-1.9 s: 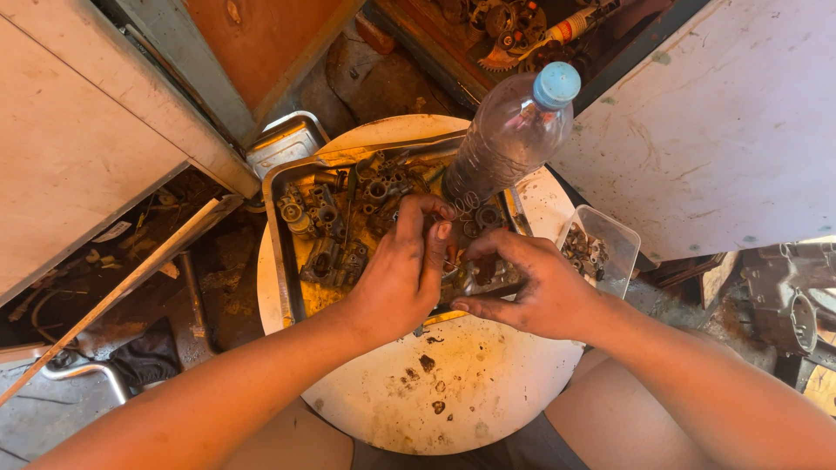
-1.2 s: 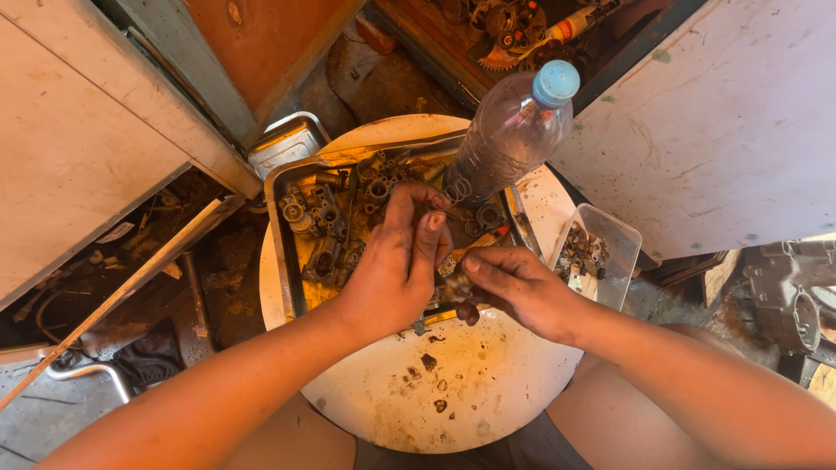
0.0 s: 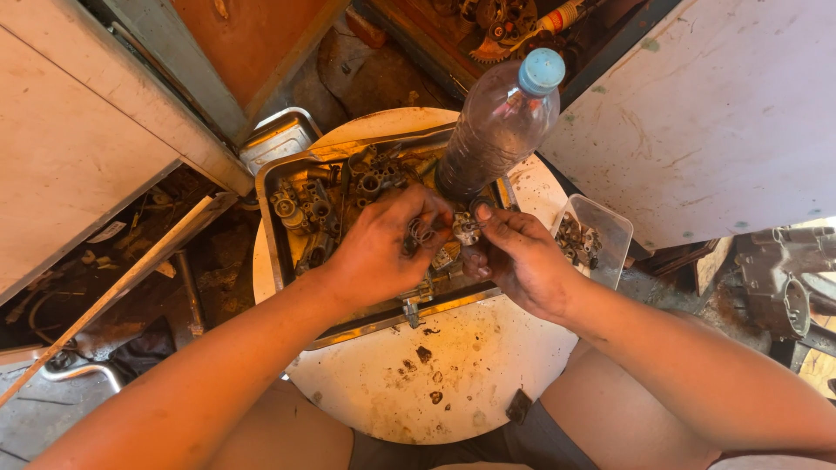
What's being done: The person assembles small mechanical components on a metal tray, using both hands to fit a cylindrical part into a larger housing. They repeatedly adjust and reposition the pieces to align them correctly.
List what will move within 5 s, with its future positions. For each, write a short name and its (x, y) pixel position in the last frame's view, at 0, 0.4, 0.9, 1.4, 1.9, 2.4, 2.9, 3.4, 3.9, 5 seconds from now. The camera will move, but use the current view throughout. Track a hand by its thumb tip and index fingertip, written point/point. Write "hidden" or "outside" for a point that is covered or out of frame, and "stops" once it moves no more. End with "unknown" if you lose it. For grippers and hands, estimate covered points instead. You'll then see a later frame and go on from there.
metal carburetor top cap with cable: (466, 228) (465, 235) (468, 239) (440, 208) (443, 194) (466, 201) (446, 196) (452, 207) (462, 217) (417, 173)
coil spring: (418, 235) (413, 229) (420, 244) (389, 201) (392, 189) (410, 191) (382, 191) (388, 209) (399, 232) (348, 190)
dark metal throttle slide: (519, 406) (519, 406) (519, 406) (519, 406) (492, 378) (524, 225) (509, 224) (491, 216) (498, 220) (491, 213)
left hand: (443, 232)/(430, 232) (446, 230)/(428, 231) (447, 243)/(436, 246) (434, 234)/(400, 225) (441, 225)/(406, 210) (472, 232)/(433, 215) (460, 224)/(417, 215) (461, 227)/(418, 229) (465, 234)/(417, 240) (441, 195)/(389, 205)
right hand: (481, 214)/(464, 233) (482, 212)/(469, 233) (491, 218)/(471, 240) (521, 410)/(487, 359) (503, 388)/(495, 380) (525, 241)/(511, 233) (490, 229)/(483, 220) (484, 236)/(480, 221) (477, 229)/(480, 226) (487, 245)/(484, 208)

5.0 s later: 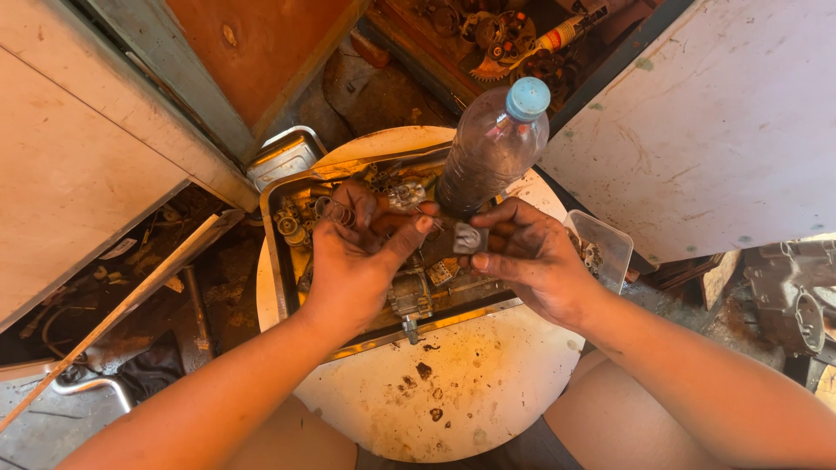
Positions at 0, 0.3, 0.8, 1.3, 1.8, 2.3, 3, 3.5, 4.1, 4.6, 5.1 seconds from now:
metal carburetor top cap with cable: (406, 196) (432, 224) (447, 240) (448, 245) (447, 238) (440, 224) (421, 221) (438, 252) (450, 257) (435, 226) (433, 227)
coil spring: (340, 213) (356, 243) (383, 270) (378, 273) (380, 265) (385, 256) (375, 237) (446, 265) (510, 230) (473, 228) (454, 236)
dark metal throttle slide: (469, 239) (472, 252) (475, 256) (473, 253) (472, 251) (471, 246) (456, 253) (462, 313) (468, 311) (452, 277) (450, 274)
left hand: (429, 217)/(379, 227) (447, 241)/(393, 250) (442, 251)/(395, 269) (441, 255)/(396, 273) (446, 250)/(395, 265) (445, 236)/(398, 256) (433, 240)/(403, 247) (461, 294)/(456, 271) (465, 286)/(455, 250) (438, 253)/(426, 206) (434, 255)/(433, 214)
right hand: (478, 263)/(475, 228) (471, 274)/(476, 237) (473, 270)/(489, 243) (471, 268)/(490, 241) (471, 269)/(490, 243) (474, 262)/(494, 245) (465, 271)/(474, 244) (462, 268)/(448, 210) (526, 219)/(518, 196) (479, 242)/(479, 211) (453, 257)/(457, 221)

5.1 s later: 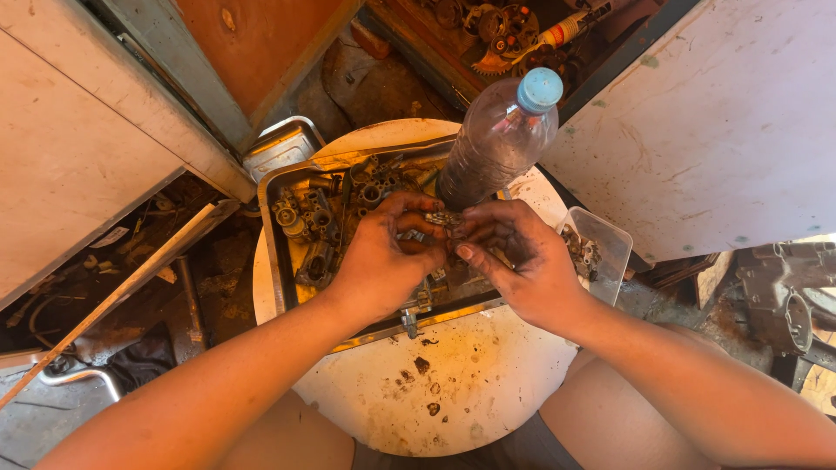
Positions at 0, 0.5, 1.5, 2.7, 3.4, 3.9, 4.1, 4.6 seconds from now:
metal carburetor top cap with cable: (440, 219) (438, 214) (430, 202) (449, 199) (435, 207) (427, 211) stops
dark metal throttle slide: (457, 268) (454, 267) (458, 252) (475, 258) (472, 273) stops
left hand: (441, 248)/(440, 206) (443, 244)/(435, 206) (441, 224)/(421, 195) (432, 196)/(436, 182) (425, 195)/(445, 191) (425, 202)/(446, 196) (427, 201)/(446, 199) (429, 203)/(443, 206)
right hand: (462, 250)/(467, 214) (469, 246)/(462, 221) (455, 262)/(449, 239) (472, 251)/(467, 224) (464, 264)/(457, 232) (471, 266)/(463, 233) (472, 264)/(463, 232) (472, 263)/(460, 222)

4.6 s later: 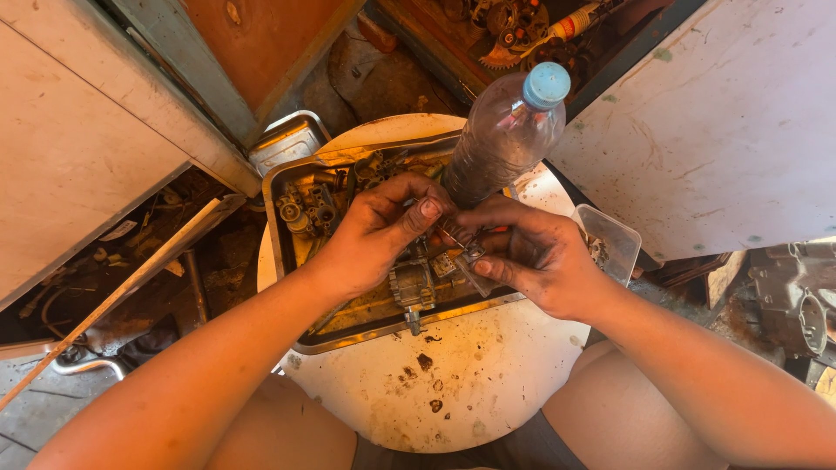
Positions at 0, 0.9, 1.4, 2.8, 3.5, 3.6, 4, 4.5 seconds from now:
metal carburetor top cap with cable: (431, 211) (425, 211) (427, 235) (437, 214) (450, 236) (457, 242) (469, 246) (485, 229)
coil spring: (456, 231) (454, 209) (448, 235) (462, 230) (473, 236) (477, 241) hidden hidden
dark metal throttle slide: (477, 270) (493, 225) (486, 244) (493, 244) (516, 253) (518, 254) hidden hidden
left hand: (431, 201)/(445, 204) (444, 219)/(449, 186) (461, 242)/(462, 222) (444, 241)/(447, 182) (453, 254)/(457, 213) (454, 261)/(461, 217) (461, 261)/(467, 220) (422, 334)/(403, 265)
right hand: (473, 263)/(461, 220) (485, 244)/(494, 208) (475, 255)/(471, 231) (471, 263)/(479, 202) (463, 265)/(473, 213) (457, 264)/(475, 214) (461, 258)/(474, 224) (483, 252)/(486, 215)

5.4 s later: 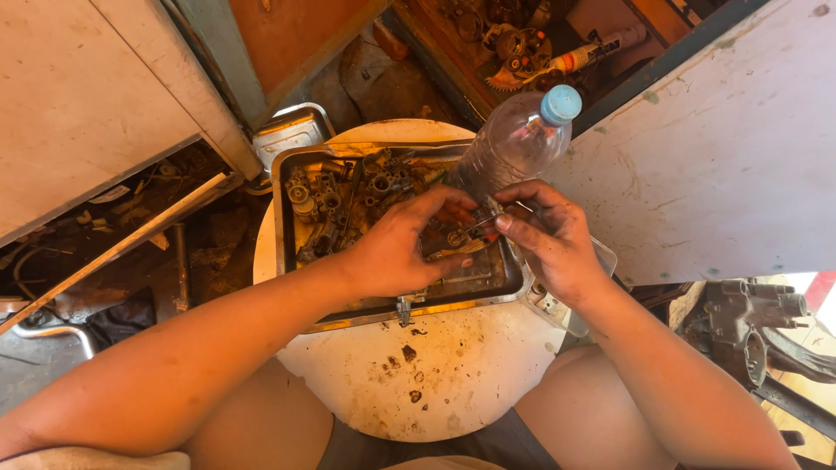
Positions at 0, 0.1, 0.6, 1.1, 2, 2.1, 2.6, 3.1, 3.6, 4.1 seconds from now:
metal carburetor top cap with cable: (495, 206) (498, 203) (514, 212) (509, 225) (511, 200) (510, 200) (511, 222) (519, 235) (519, 204) (533, 218)
coil spring: (482, 218) (483, 216) (491, 223) (490, 228) (493, 210) (493, 210) (496, 211) (498, 212) (501, 213) hidden
dark metal throttle slide: (456, 238) (458, 233) (457, 234) (458, 238) (464, 241) (464, 244) stops
left hand: (471, 258)/(473, 202) (469, 258)/(476, 201) (468, 245)/(473, 219) (471, 245)/(466, 230) (479, 236)/(474, 229) (480, 236)/(473, 230) (476, 245)/(473, 237) (480, 253)/(475, 243) (476, 234)/(471, 225) (483, 248)/(474, 236)
right hand: (499, 224)/(499, 197) (505, 220)/(505, 193) (499, 223)/(513, 196) (491, 234)/(514, 221) (454, 264)/(516, 179) (454, 266)/(512, 181) (480, 261)/(504, 203) (490, 267)/(507, 215) (487, 259)/(526, 159) (519, 250)/(530, 181)

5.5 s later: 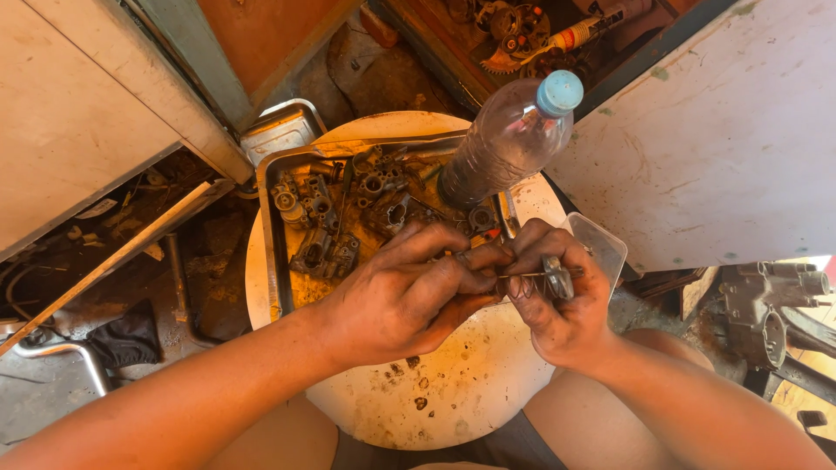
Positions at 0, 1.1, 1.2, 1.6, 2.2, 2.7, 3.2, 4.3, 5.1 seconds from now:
metal carburetor top cap with cable: (556, 277) (557, 281) (552, 274) (547, 277) (520, 251) (497, 225) (498, 221) (513, 228) (564, 236)
coil spring: (529, 279) (527, 284) (524, 279) (520, 281) (496, 257) (478, 236) (479, 234) (493, 234) (536, 241)
dark metal throttle slide: (470, 268) (476, 279) (475, 280) (472, 285) (444, 270) (434, 255) (437, 244) (451, 236) (486, 240)
metal carburetor body: (402, 300) (402, 300) (402, 300) (402, 300) (402, 300) (402, 300) (402, 300) (402, 281) (429, 270)
left hand: (486, 296)/(477, 279) (492, 303)/(483, 286) (490, 298)/(493, 264) (488, 298)/(490, 265) (464, 275)/(469, 250) (447, 250)/(450, 227) (451, 241)/(453, 228) (413, 289)/(412, 235) (428, 306)/(425, 248)
right hand: (518, 284)/(518, 275) (524, 292)/(518, 276) (514, 287)/(510, 266) (509, 281)/(517, 280) (489, 260)/(489, 255) (465, 234)/(464, 228) (464, 238)/(459, 229) (479, 232)/(486, 230) (522, 241)/(525, 233)

